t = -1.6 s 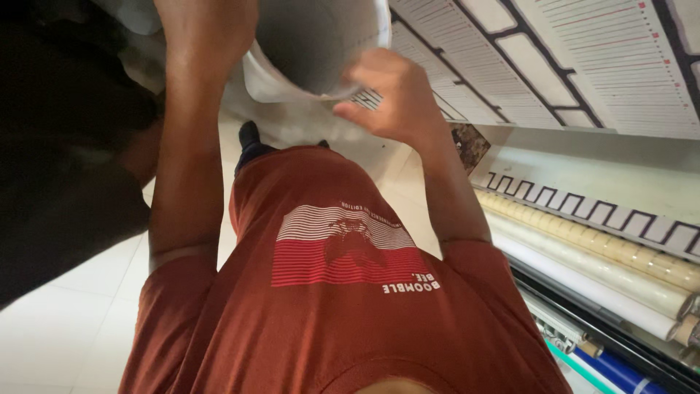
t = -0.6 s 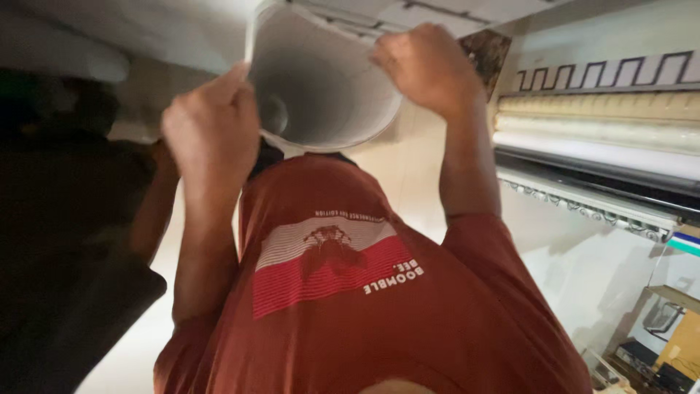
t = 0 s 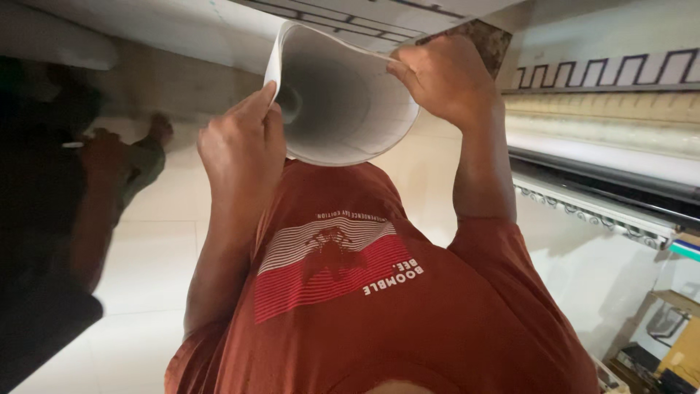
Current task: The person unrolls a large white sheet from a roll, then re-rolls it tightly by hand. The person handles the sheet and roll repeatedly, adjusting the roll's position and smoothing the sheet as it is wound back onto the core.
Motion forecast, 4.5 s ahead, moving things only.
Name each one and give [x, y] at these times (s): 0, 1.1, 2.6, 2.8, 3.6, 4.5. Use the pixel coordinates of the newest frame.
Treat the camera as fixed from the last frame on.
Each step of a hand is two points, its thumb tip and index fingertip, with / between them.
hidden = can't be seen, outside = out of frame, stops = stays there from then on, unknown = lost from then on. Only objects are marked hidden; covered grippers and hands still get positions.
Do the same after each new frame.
large white sheet roll: [337, 96] [474, 84] hidden hidden [474, 76] [480, 77]
left hand: [274, 103]/[275, 83] [428, 86]/[436, 65] [286, 174]/[285, 175] [283, 191]/[289, 192] [276, 174]/[278, 173] [274, 180]/[278, 179]
right hand: [387, 68]/[408, 73] [532, 59]/[533, 65] unknown

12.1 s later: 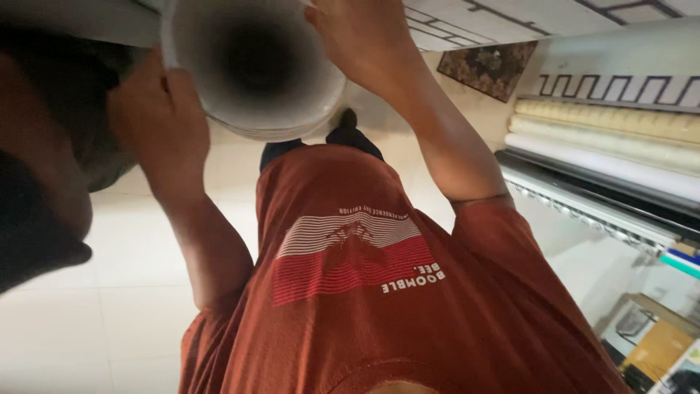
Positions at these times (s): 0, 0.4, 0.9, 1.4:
large white sheet roll: [254, 63] [279, 88] [349, 118] [373, 104]
left hand: [172, 79]/[187, 90] [204, 108]/[211, 76] [281, 126]/[288, 93] [321, 118]/[320, 92]

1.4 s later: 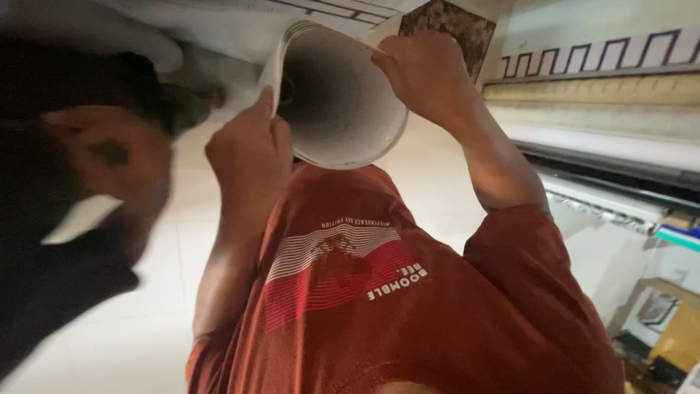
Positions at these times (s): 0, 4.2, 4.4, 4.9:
large white sheet roll: [334, 96] hidden outside outside

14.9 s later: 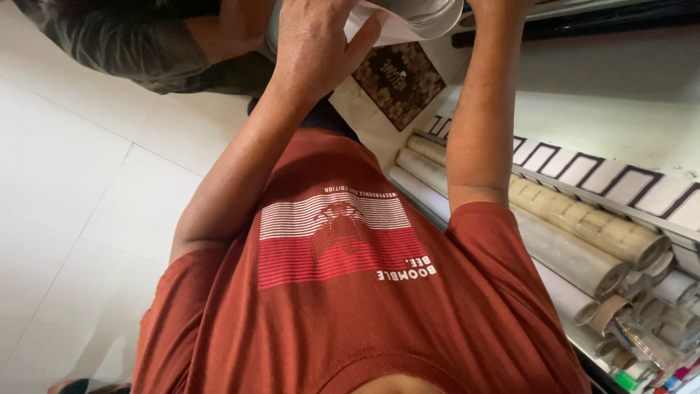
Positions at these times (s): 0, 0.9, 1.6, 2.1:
large white sheet roll: hidden hidden [372, 11] [334, 7]

